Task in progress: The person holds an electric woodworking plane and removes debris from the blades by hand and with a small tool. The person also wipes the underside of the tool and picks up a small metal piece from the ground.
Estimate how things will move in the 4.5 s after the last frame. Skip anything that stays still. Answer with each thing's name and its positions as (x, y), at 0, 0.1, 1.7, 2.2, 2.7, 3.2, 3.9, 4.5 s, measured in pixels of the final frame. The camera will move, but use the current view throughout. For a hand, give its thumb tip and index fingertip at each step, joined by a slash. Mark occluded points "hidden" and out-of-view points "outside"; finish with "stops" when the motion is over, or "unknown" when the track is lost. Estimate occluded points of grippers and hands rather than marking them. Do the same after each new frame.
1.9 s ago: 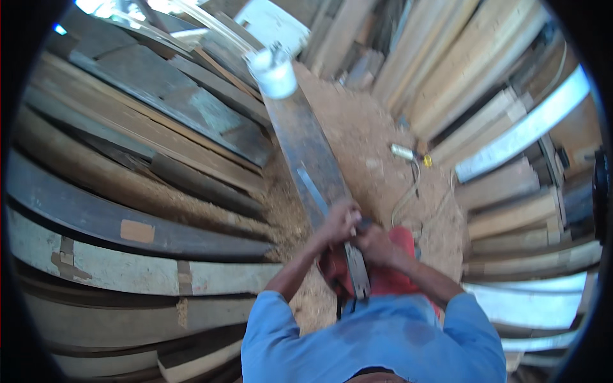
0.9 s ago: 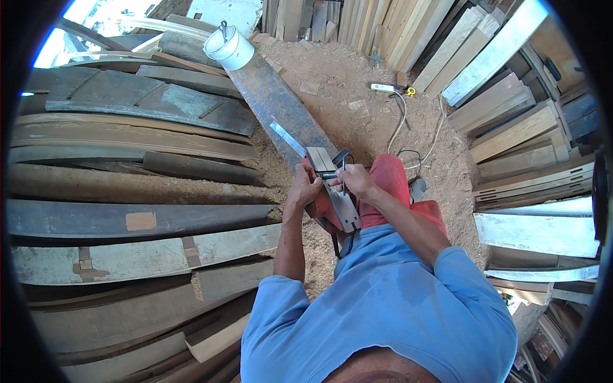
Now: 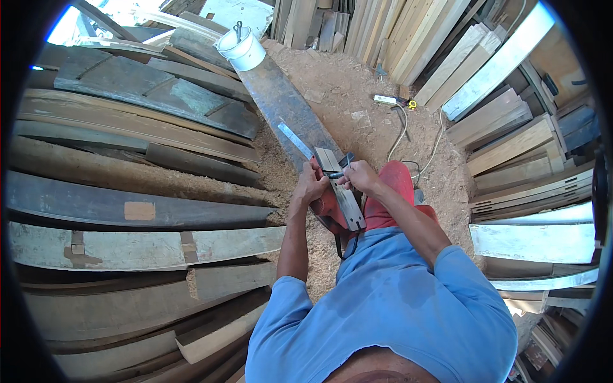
red electric planer: (334, 191) (335, 191) (336, 185) (316, 189) (336, 161) (394, 203) (377, 212) (370, 211)
T-handle socket wrench: (340, 175) (340, 175) (311, 140) stops
left hand: (324, 177)/(315, 169) (325, 177)/(316, 169) (331, 193)/(306, 191) (301, 206)/(290, 188) (306, 176)/(299, 138) (381, 202)/(369, 176) (365, 216)/(343, 185) (372, 194)/(362, 166)
right hand: (343, 168)/(341, 176) (344, 168)/(341, 177) (379, 193)/(377, 185) (369, 213)/(361, 196) (335, 229)/(328, 225) (423, 181)/(411, 173) (392, 192)/(386, 188) (381, 198)/(385, 196)

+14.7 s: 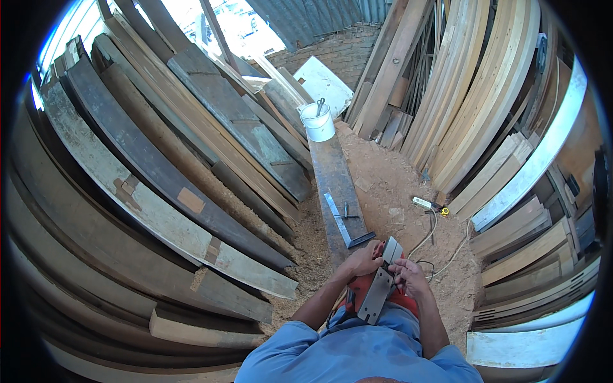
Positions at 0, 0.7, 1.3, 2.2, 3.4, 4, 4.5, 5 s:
right hand: (400, 269)/(394, 265) (388, 271)/(391, 271) stops

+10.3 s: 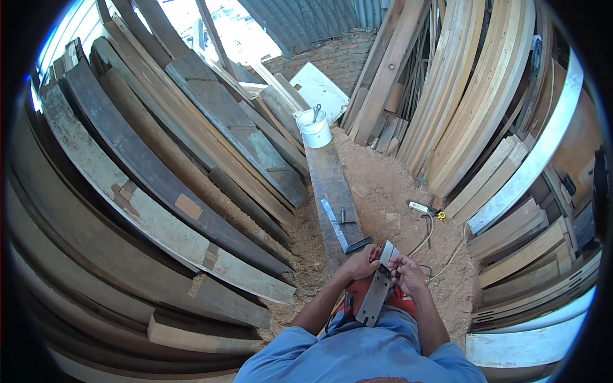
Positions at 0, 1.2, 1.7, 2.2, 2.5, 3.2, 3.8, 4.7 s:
right hand: (398, 263)/(393, 261) (380, 270)/(383, 265) (379, 268)/(383, 268) (381, 270)/(384, 269) (381, 270)/(383, 268) (377, 271)/(380, 266) stops

